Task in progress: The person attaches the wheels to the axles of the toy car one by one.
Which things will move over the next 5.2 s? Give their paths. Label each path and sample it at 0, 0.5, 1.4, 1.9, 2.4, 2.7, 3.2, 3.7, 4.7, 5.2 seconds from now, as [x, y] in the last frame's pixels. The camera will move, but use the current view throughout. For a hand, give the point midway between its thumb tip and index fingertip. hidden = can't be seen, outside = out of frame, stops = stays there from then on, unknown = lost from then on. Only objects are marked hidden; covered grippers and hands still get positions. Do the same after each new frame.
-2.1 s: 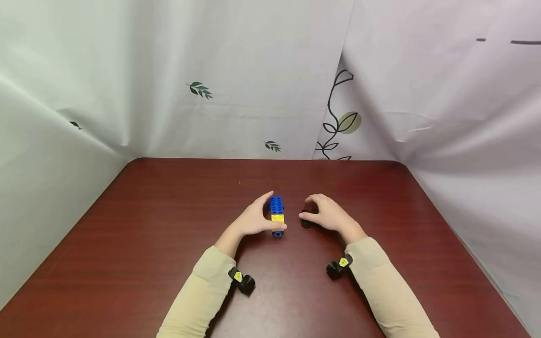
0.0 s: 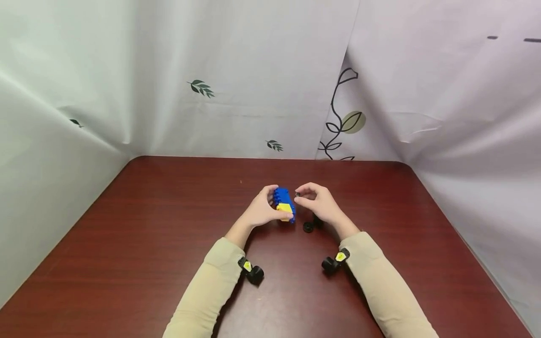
black toy wheel: [299, 196] [296, 200] [292, 202] [294, 200] [295, 199] [295, 198] [295, 199] [295, 199] [294, 200] [296, 208]
right hand: [293, 197] [294, 202] [290, 204] [290, 198] [287, 194] [287, 192] [287, 190] [290, 186] [291, 186] [300, 201]

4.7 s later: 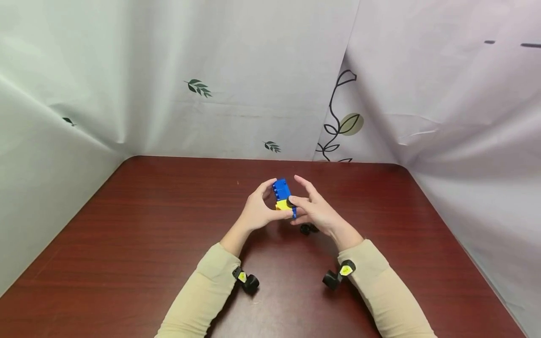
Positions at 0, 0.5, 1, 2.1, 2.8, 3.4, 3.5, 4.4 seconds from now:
blue and yellow toy car: [284, 198] [285, 207] [288, 215] [289, 221] [290, 221] [291, 220] [291, 220] [295, 218]
black toy wheel: [292, 202] [293, 210] [294, 219] [296, 225] [297, 225] [298, 225] [299, 224] [303, 223]
black toy wheel: [304, 229] [304, 229] [304, 229] [304, 212] [302, 203] [303, 199] stops
left hand: [280, 195] [281, 203] [284, 211] [287, 216] [288, 216] [289, 216] [289, 216] [293, 214]
right hand: [289, 188] [298, 203] [299, 228] [298, 213] [296, 203] [298, 201] [299, 201] [294, 200]

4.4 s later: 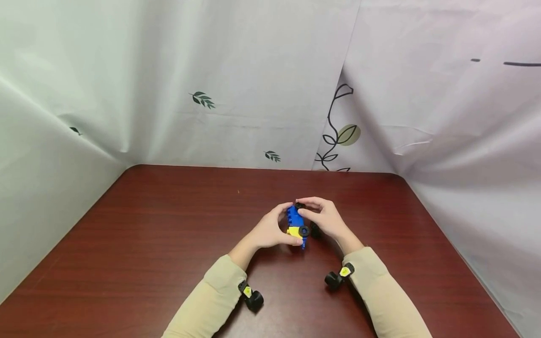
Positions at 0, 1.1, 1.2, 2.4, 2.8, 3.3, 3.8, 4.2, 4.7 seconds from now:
blue and yellow toy car: [296, 225] [299, 223] [299, 222] [300, 222] [299, 220] [298, 217] [295, 213] [292, 212] [288, 210]
black toy wheel: [304, 231] [307, 230] [308, 230] [307, 231] [306, 228] [305, 227] [300, 227] [296, 227] [293, 224]
left hand: [294, 222] [298, 219] [298, 219] [298, 220] [296, 218] [296, 216] [291, 208] [281, 200] [280, 203]
right hand: [295, 208] [296, 201] [297, 201] [302, 195] [303, 193] [296, 202] [297, 199] [292, 204] [289, 208]

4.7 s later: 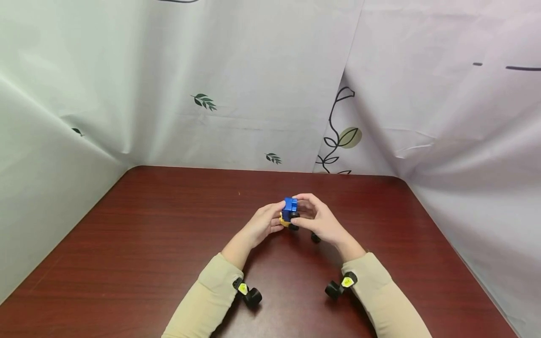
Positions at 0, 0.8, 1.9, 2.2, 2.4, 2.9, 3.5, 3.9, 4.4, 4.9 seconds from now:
blue and yellow toy car: [289, 212] [285, 211] [287, 218] [287, 219] [287, 219] [289, 221] [292, 224] [295, 224] stops
black toy wheel: hidden hidden [315, 226] [315, 226] [315, 226] [315, 225] [314, 217] [312, 209] [306, 206] [300, 208]
left hand: [281, 205] [280, 207] [284, 215] [286, 217] [285, 217] [287, 220] [289, 221] [292, 223] stops
right hand: [289, 211] [287, 211] [309, 219] [310, 223] [309, 225] [309, 227] [308, 217] [306, 209] [305, 208] [299, 209]

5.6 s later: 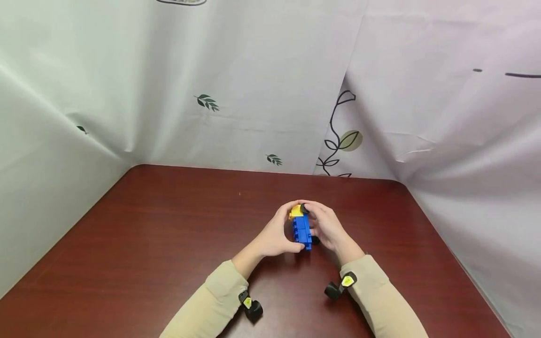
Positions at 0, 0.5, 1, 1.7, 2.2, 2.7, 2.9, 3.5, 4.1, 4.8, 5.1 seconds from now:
blue and yellow toy car: [301, 226] [300, 226] [301, 227] [295, 224] [291, 225] [292, 225] [291, 225] [291, 224] [292, 221] [289, 220] [288, 217]
black toy wheel: [304, 208] [304, 210] [305, 209] [298, 207] [294, 209] [294, 210] [294, 209] [294, 210] [295, 206] [291, 205] [289, 202]
black toy wheel: [315, 240] [315, 240] [315, 240] [315, 240] [315, 240] [315, 240] [315, 239] [313, 229] [309, 212] [305, 210] [304, 212]
left hand: [298, 224] [297, 225] [298, 226] [292, 223] [287, 222] [287, 223] [287, 222] [287, 223] [287, 219] [284, 218] [283, 216]
right hand: [299, 204] [299, 206] [300, 206] [302, 206] [308, 225] [308, 238] [308, 242] [306, 231] [303, 213] stops

